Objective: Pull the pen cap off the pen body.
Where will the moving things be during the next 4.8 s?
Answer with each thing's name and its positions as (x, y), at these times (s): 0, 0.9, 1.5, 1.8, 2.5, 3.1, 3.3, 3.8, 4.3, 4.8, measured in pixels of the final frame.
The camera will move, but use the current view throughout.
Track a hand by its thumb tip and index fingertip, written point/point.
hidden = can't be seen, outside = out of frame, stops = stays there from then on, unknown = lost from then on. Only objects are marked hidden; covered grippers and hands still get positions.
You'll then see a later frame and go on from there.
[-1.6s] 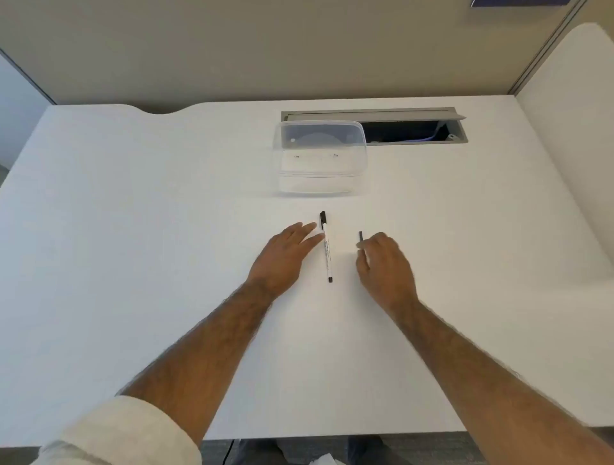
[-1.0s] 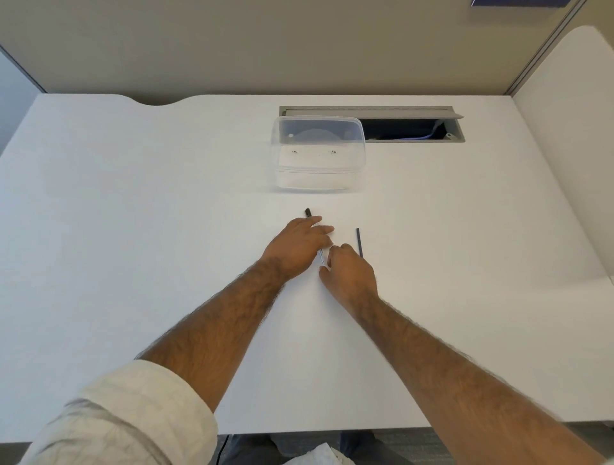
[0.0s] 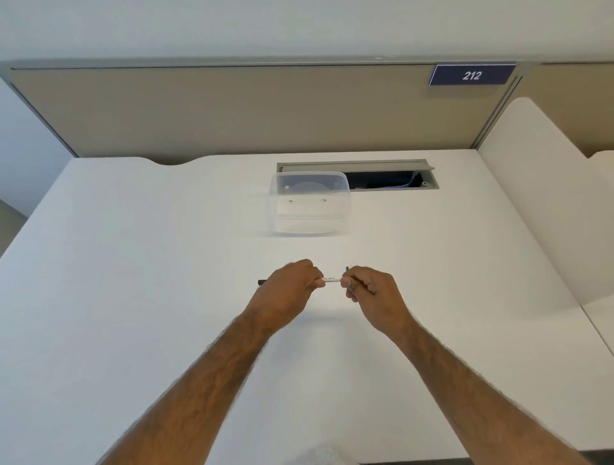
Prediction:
white pen body with black tip: (309, 281) (320, 278) (322, 281) (324, 279) (296, 282) (296, 286) (295, 286) (295, 284) (290, 281) (276, 283)
left hand: (320, 278)/(318, 284) (320, 275)/(318, 282) (321, 277)/(319, 284) (326, 277)/(322, 284) (322, 279)/(319, 284) (323, 285)/(316, 292) (322, 285)/(320, 291) (322, 282)/(318, 287) (312, 280)/(314, 284) (296, 278)/(301, 280)
right hand: (347, 280)/(344, 289) (345, 276)/(342, 286) (344, 279)/(340, 291) (345, 275)/(342, 286) (342, 283)/(337, 285) (344, 287)/(336, 290) (341, 291)/(337, 292) (345, 282)/(335, 291) (341, 282)/(338, 282) (345, 290)/(348, 289)

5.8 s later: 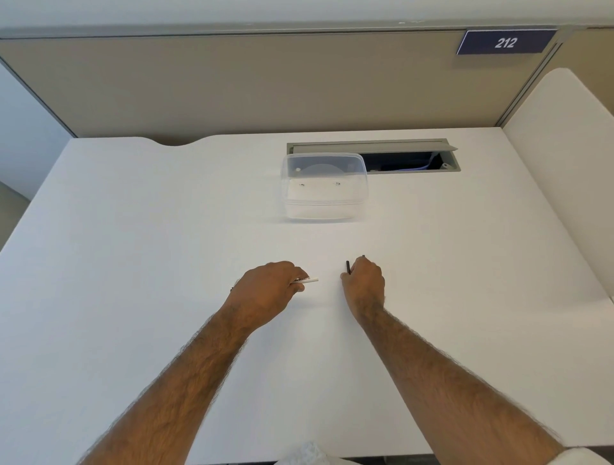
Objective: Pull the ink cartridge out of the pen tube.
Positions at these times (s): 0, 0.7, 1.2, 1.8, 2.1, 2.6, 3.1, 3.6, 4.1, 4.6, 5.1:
white pen body with black tip: (288, 283) (294, 291) (281, 284) (282, 254) (299, 233) (307, 247) (307, 248) (312, 246) (306, 245) (299, 237) (290, 222)
left hand: (298, 277)/(305, 274) (302, 287)/(307, 282) (309, 286)/(310, 278) (283, 248)/(286, 254) (304, 232)/(303, 233) (304, 244)/(304, 249) (305, 244)/(306, 249) (308, 249)/(308, 256) (303, 246)/(303, 250) (298, 232)/(297, 231) (289, 218)/(287, 218)
right hand: (352, 274)/(353, 276) (345, 270)/(344, 271) (321, 289)/(322, 288) (313, 279)/(313, 282) (299, 253)/(300, 254) (308, 252)/(306, 258) (311, 255)/(308, 258) (314, 260)/(314, 267) (307, 261)/(307, 265) (306, 261)/(303, 260) (310, 266)/(306, 266)

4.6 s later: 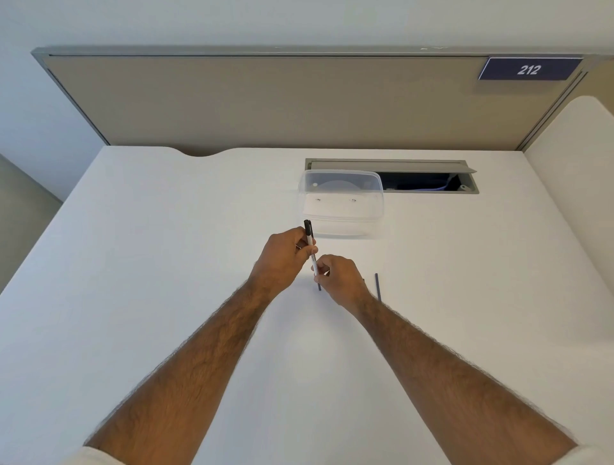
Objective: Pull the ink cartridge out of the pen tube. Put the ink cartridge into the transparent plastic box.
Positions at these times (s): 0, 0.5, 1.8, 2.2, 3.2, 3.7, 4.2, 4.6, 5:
white pen body with black tip: (313, 251) (305, 237) (290, 287) (305, 292) (310, 286) stops
shorter dark blue ink cartridge: (319, 282) (319, 282) hidden (340, 283) stops
left hand: (313, 247)/(312, 246) (305, 233)/(303, 233) (291, 281)/(288, 285) (303, 283)/(301, 289) (307, 282)/(301, 291) (296, 274)/(293, 284) (296, 289)/(284, 264) stops
right hand: (318, 276)/(316, 275) (322, 281)/(319, 281) (320, 278)/(323, 282) (307, 294)/(305, 302) (313, 293)/(313, 295) (317, 297)/(318, 301) (358, 293)/(354, 296) (357, 291)/(354, 293) (348, 285)/(344, 288)

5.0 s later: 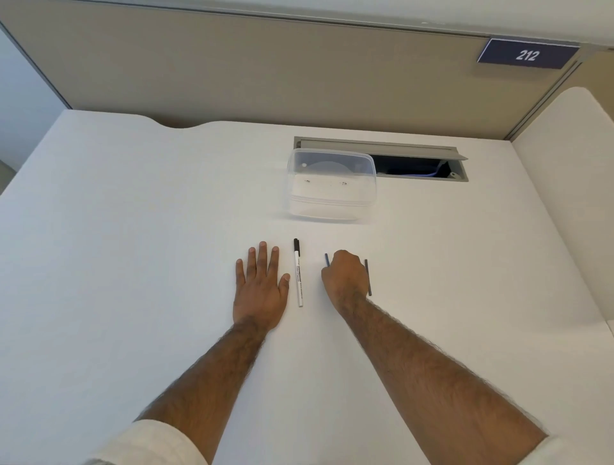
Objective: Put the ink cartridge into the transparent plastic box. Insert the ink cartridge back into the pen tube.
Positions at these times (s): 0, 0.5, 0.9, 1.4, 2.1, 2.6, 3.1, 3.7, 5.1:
white pen body with black tip: (298, 272) (298, 272) (298, 272) (298, 272) (298, 272) (300, 268) (298, 267) (295, 263) (297, 246)
shorter dark blue ink cartridge: (329, 267) (323, 246) (330, 174) (322, 176) stops
longer dark blue ink cartridge: (368, 277) (368, 277) (368, 277) (368, 277) (368, 277) (368, 277) (368, 277) (368, 277) (370, 249)
left hand: (281, 274)/(271, 247) (282, 274)/(271, 248) (283, 275)/(271, 249) (283, 276)/(271, 248) (282, 275)/(270, 247) (275, 276)/(271, 254) (299, 267)/(306, 274) (297, 262)/(300, 265) (299, 245)/(301, 246)
right hand: (338, 271)/(334, 274) (330, 247)/(330, 248) (340, 174)/(339, 177) (330, 172)/(329, 174) (312, 268)/(317, 272) (303, 276)/(309, 278) (306, 272)/(312, 278) (387, 277)/(384, 279) (365, 251)/(364, 249)

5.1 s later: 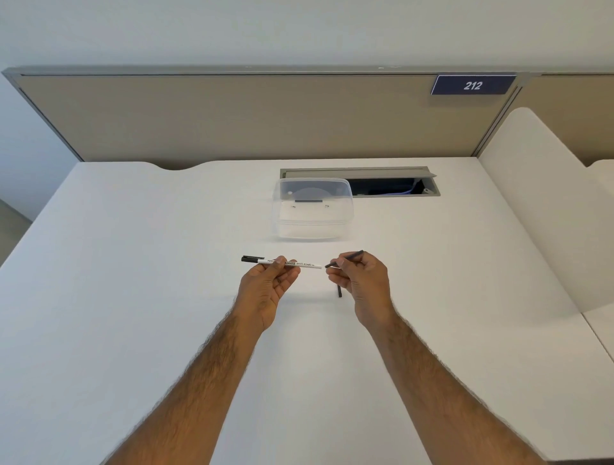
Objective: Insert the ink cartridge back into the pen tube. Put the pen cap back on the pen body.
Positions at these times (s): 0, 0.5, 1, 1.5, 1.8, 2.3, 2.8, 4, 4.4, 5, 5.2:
white pen body with black tip: (282, 263) (280, 260) (282, 260) (293, 257) (304, 253) (306, 261) (299, 262) (291, 271) (293, 269) (298, 272) (297, 275)
short black pen end cap: (340, 289) (340, 289) (340, 289) (340, 289) (340, 289) (340, 289) (340, 289) (334, 279) (343, 248) (341, 259) (340, 263)
left hand: (282, 261)/(284, 262) (280, 259)/(281, 260) (284, 258)/(285, 260) (297, 258)/(299, 276) (307, 253)/(309, 249) (310, 259)/(312, 260) (302, 265)/(302, 264) (296, 273)/(297, 271) (299, 271)/(301, 270) (303, 275)/(305, 275) (303, 277)/(304, 277)
right hand: (340, 262)/(340, 260) (337, 257)/(336, 256) (330, 258)/(332, 255) (330, 255)/(330, 252) (333, 250)/(332, 247) (322, 245)/(326, 238) (344, 290)/(348, 292) (343, 286)/(341, 287) (356, 252)/(348, 250) (355, 261)/(347, 259) (352, 263)/(344, 258)

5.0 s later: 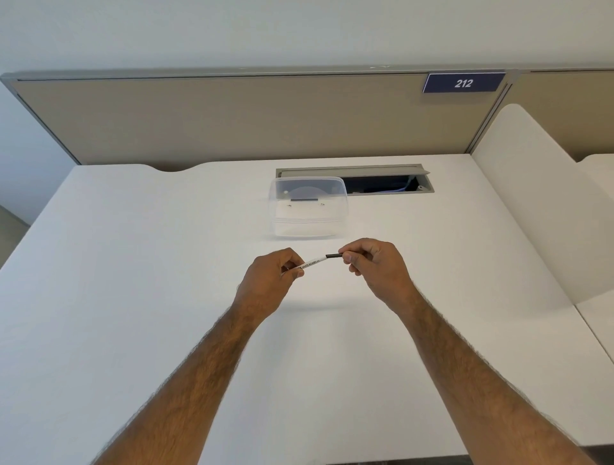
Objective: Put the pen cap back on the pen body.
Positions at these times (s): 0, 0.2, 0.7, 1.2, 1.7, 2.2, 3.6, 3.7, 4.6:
white pen body with black tip: (294, 268) (292, 271) (295, 266) (298, 262) (300, 263) (295, 264) (315, 267) (314, 266) (304, 259)
left hand: (298, 271)/(300, 271) (298, 273)/(299, 273) (304, 269)/(306, 264) (309, 263)/(312, 263) (313, 261)/(312, 267) (315, 261)/(311, 266) (314, 267)/(313, 277) (312, 266)/(312, 275) (317, 258)/(316, 260)

